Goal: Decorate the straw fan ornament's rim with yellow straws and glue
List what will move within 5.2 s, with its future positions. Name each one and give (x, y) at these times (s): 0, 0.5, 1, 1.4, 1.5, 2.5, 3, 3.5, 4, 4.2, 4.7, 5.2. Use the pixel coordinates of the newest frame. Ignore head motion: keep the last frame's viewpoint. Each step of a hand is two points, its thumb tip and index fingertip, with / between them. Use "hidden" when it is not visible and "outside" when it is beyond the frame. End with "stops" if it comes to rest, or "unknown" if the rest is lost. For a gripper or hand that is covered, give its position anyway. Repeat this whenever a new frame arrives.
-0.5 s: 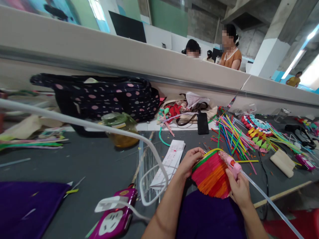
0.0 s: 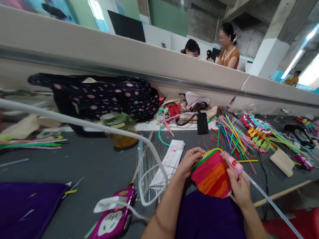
pink hot glue gun: (233, 164) (235, 165) (237, 166) (236, 166) (236, 166) (237, 168) (239, 170) (240, 172) (241, 174) (242, 175) (243, 177) (244, 179)
right hand: (229, 171)/(228, 166) (231, 171)/(229, 169) (233, 172)/(231, 171) (232, 173)/(231, 170) (232, 173)/(230, 170) (234, 174)/(232, 173) (235, 177)/(233, 177) (236, 180)/(235, 176) (237, 181)/(236, 175) (238, 182)/(237, 174) (240, 183)/(238, 177) (240, 185)/(239, 178)

